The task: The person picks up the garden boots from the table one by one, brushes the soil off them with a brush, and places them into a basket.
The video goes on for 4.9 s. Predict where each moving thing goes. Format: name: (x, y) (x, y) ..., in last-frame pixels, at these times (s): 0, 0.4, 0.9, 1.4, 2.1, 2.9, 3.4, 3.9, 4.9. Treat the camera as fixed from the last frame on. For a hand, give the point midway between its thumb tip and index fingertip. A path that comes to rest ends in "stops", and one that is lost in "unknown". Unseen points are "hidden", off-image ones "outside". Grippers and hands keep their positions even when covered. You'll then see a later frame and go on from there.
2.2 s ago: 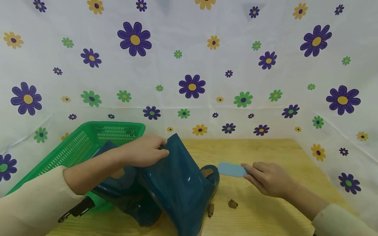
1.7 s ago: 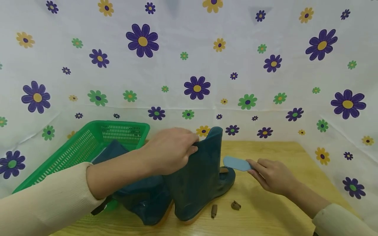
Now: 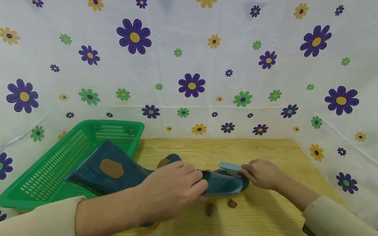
dark teal rubber boot: (211, 184) (198, 196) (200, 195) (200, 192) (194, 192) (194, 191) stops
light blue brush: (235, 168) (235, 160) (239, 167) (232, 158) (214, 178) (213, 183) (211, 185) (212, 185) (208, 188)
left hand: (196, 190) (187, 230) (188, 214) (189, 213) (186, 200) (182, 210) (180, 212) (179, 211) (180, 205)
right hand: (234, 171) (233, 165) (234, 167) (229, 162) (212, 174) (211, 176) (208, 177) (209, 178) (207, 180)

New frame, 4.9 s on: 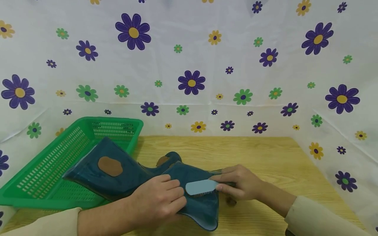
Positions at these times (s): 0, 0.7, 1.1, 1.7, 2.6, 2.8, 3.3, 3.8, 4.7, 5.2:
light blue brush: (207, 186) (207, 186) (206, 188) (200, 189) (207, 185) (198, 189) (214, 183) (214, 187) (208, 185) (218, 186)
right hand: (206, 179) (206, 179) (203, 180) (201, 180) (207, 177) (197, 181) (211, 175) (211, 180) (209, 178) (215, 180)

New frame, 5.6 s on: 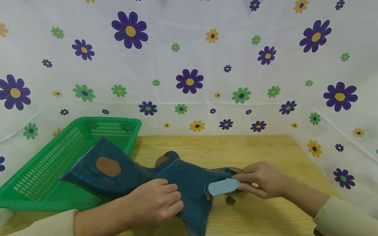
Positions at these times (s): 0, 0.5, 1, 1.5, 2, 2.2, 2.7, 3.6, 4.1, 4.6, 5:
dark teal rubber boot: (192, 186) (195, 187) (195, 187) (197, 186) (201, 188) (202, 188) (202, 187) (202, 184) (199, 182) stops
light blue brush: (229, 186) (245, 173) (238, 161) (237, 165) (250, 169) (255, 171) (248, 164) (254, 177) (239, 163) (237, 158) (242, 161)
left hand: (175, 201) (176, 200) (177, 203) (177, 202) (178, 200) (180, 199) (181, 198) (182, 197) (183, 195) stops
right hand: (225, 180) (241, 169) (234, 163) (236, 167) (247, 170) (251, 172) (244, 165) (247, 176) (236, 168) (234, 159) (236, 162)

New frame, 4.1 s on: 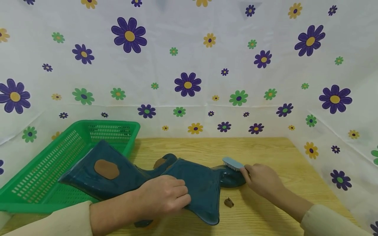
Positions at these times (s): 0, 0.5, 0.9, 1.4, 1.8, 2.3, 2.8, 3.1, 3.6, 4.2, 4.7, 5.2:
right hand: (234, 170) (232, 161) (234, 164) (235, 165) (234, 167) (234, 166) (237, 166) (234, 168) (234, 167) (233, 165) (231, 167) (232, 173)

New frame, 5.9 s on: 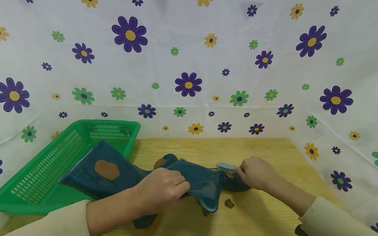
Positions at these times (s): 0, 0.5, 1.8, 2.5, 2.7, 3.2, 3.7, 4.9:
dark teal rubber boot: (199, 180) (203, 182) (209, 179) (215, 163) (215, 159) (214, 162) (211, 159) (188, 119)
light blue brush: (230, 168) (241, 173) (247, 170) (250, 162) (252, 163) (256, 161) (261, 161) (268, 160)
left hand: (180, 191) (180, 192) (186, 172) (201, 131) (204, 125) (203, 128) (203, 122) (168, 84)
right hand: (232, 172) (241, 176) (244, 170) (245, 166) (247, 165) (251, 165) (258, 165) (265, 166)

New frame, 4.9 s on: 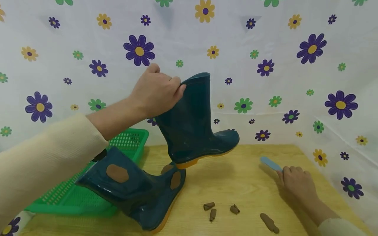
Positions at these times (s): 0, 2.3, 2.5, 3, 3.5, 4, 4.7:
dark teal rubber boot: (191, 125) (64, 119) (65, 136) (75, 155) (73, 157) (71, 167) (68, 164)
left hand: (172, 92) (29, 81) (39, 99) (52, 132) (52, 126) (86, 135) (111, 154)

